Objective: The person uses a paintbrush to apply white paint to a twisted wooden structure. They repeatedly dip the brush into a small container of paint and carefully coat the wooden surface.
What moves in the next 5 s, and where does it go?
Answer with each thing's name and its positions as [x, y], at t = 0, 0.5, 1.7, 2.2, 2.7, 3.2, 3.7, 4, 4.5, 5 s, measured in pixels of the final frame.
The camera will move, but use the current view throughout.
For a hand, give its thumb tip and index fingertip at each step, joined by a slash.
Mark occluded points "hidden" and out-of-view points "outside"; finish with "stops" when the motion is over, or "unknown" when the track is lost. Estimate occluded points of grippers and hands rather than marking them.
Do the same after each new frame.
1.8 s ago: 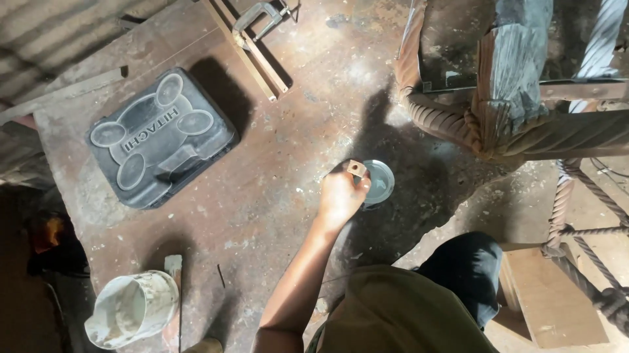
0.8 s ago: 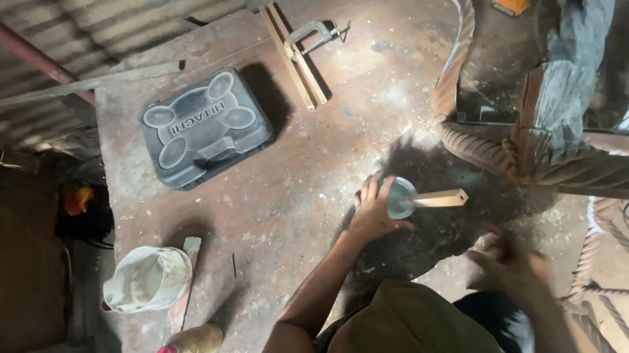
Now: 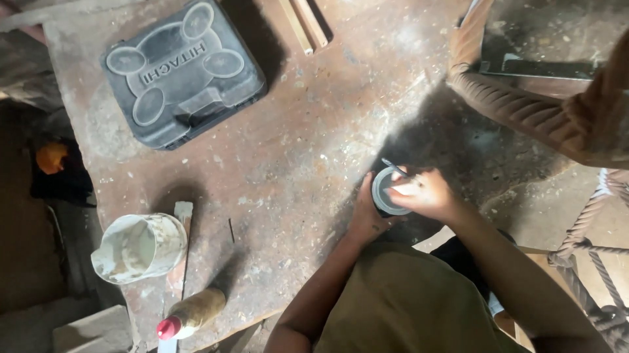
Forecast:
wooden stirring stick: [405, 187] [418, 193] [412, 168] [403, 152] [367, 163] [380, 173] [366, 172] [346, 191] [365, 196] [338, 195]
long black-handled paintbrush: [409, 176] [411, 182] [405, 160] [404, 145] [451, 173] [426, 183] [457, 195] [489, 207] [458, 189] [475, 211]
left hand: [404, 220]/[371, 172] [397, 218]/[371, 180] [404, 207]/[367, 183] [406, 204]/[367, 178] [384, 150]/[380, 157] [397, 172]/[394, 178] [380, 173]/[380, 180] [365, 183]/[367, 192] [384, 184]/[388, 195] [361, 175]/[368, 190]
right hand: [388, 192]/[398, 186] [400, 192]/[403, 193] [396, 179]/[404, 176] [397, 176]/[415, 165] [405, 157]/[409, 152] [395, 164]/[396, 175] [433, 188]/[444, 184] [466, 199]/[474, 218] [442, 178]/[437, 189] [457, 196]/[447, 210]

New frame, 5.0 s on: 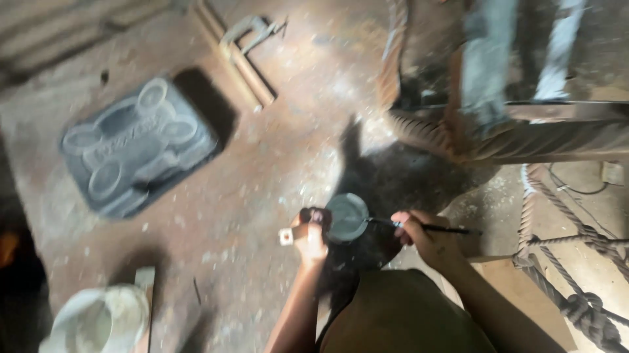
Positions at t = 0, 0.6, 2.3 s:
wooden stirring stick: [301, 232] [315, 218] [321, 229]
long black-handled paintbrush: [420, 227] [508, 265] [624, 214]
left hand: [316, 209]/[324, 223] [328, 204]/[332, 210] [260, 230]/[242, 228]
right hand: [402, 215]/[398, 229] [470, 256]/[470, 250] outside

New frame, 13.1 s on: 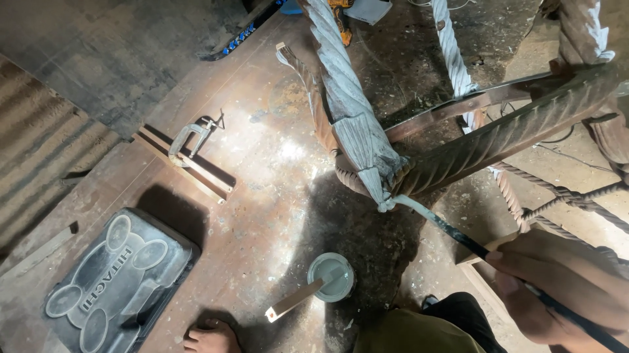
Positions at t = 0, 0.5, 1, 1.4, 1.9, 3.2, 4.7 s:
long black-handled paintbrush: [516, 277] [502, 266] [498, 256] [495, 269] [492, 269] [519, 272] [501, 232]
right hand: [497, 272]/[491, 262] [493, 286]/[490, 289] [498, 271]/[484, 256] [495, 275]/[484, 263] [483, 269]/[471, 263] [494, 259]/[483, 256] [488, 252]/[476, 222]

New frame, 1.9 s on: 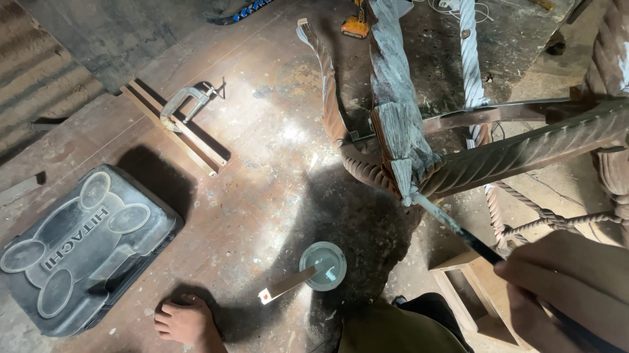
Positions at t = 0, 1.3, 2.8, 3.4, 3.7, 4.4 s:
long black-handled paintbrush: [521, 277] [548, 283] [539, 242] [528, 229] [530, 203] [534, 195]
left hand: [185, 298]/[172, 307] [188, 298]/[181, 304] [198, 300]/[189, 307] [204, 297]/[191, 305] stops
right hand: [512, 276]/[498, 269] [524, 268]/[510, 264] [523, 260]/[513, 230] [524, 225]/[509, 221] [519, 205]/[504, 202] [501, 181]/[482, 188]

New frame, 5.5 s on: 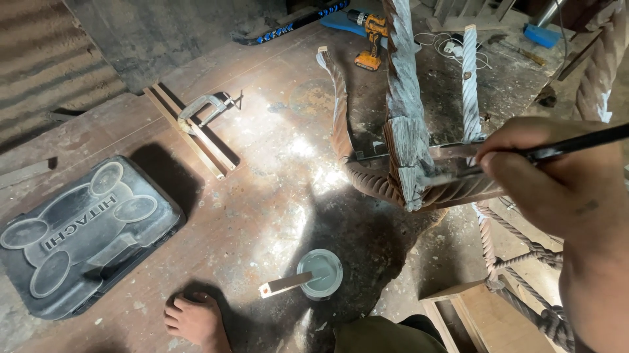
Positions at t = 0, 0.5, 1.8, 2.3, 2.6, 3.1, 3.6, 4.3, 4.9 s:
wooden stirring stick: [289, 282] [289, 282] [289, 282] [289, 282] [289, 282] [289, 282] [289, 282] [289, 282] [296, 299]
long black-handled paintbrush: [536, 156] [548, 201] [540, 123] [541, 126] [543, 123] [541, 165] [553, 179] [476, 284] [381, 247]
left hand: [198, 296]/[184, 304] [196, 296]/[184, 301] [196, 296]/[185, 304] [196, 296]/[185, 305] [196, 297]/[184, 304] [195, 297]/[185, 304] [198, 296]/[186, 301] [287, 302]/[271, 290] [312, 293]/[306, 286]
right hand: [487, 147]/[475, 160] [527, 188]/[507, 189] [501, 116]/[508, 135] [503, 120]/[489, 138] [520, 107]/[501, 123] [533, 160]/[518, 151] [536, 175]/[524, 170] [451, 291]/[441, 277] [351, 256]/[346, 253]

